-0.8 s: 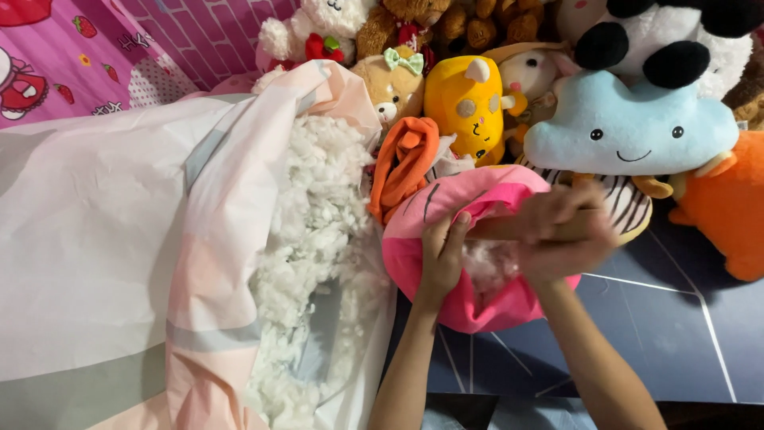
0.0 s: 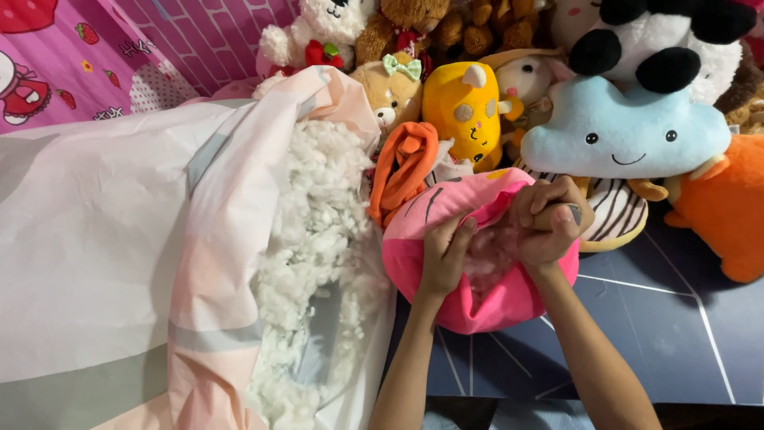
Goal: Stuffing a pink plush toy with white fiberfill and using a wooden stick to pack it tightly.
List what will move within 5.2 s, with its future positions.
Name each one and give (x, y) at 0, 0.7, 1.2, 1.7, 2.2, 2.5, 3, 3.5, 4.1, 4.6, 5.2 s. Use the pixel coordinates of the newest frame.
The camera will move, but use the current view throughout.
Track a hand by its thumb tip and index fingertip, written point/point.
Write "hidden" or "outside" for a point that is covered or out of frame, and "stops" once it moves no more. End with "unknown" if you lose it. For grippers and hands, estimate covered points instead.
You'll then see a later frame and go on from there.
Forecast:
wooden stick: (543, 219) (545, 247) (543, 223) (543, 256) (526, 249) (581, 240) (578, 248) (553, 235) (535, 233) (559, 226) (586, 238)
left hand: (473, 218)/(488, 223) (471, 216)/(481, 219) (484, 214)/(498, 216) (472, 215)/(487, 204) (470, 217)/(479, 205) (469, 215)/(483, 204) (479, 211)/(492, 205) (479, 212)/(492, 209) (471, 215)/(489, 207) (469, 216)/(484, 206) (461, 215)/(476, 224)
right hand: (556, 205)/(534, 211) (550, 247)/(534, 252) (584, 214)/(557, 225) (608, 242)/(571, 267) (575, 229)/(549, 244) (672, 232)/(623, 243) (660, 258)/(617, 265) (590, 218)/(589, 242) (531, 212)/(531, 233) (585, 212)/(583, 234) (605, 247)/(610, 260)

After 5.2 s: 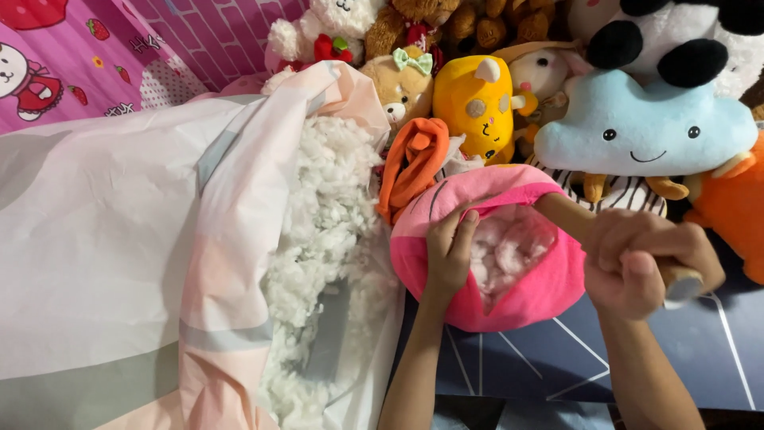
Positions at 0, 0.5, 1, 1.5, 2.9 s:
wooden stick: (603, 239) (604, 225) (579, 204) (561, 215) (602, 231)
left hand: (472, 213)/(486, 222) (470, 212)/(488, 211) (468, 211)/(480, 233) (473, 213)/(480, 238) (478, 213)/(489, 227)
right hand: (623, 248)/(627, 261) (610, 209)/(615, 236) (574, 185)/(566, 202) (539, 195)/(541, 210) (611, 220)/(608, 228)

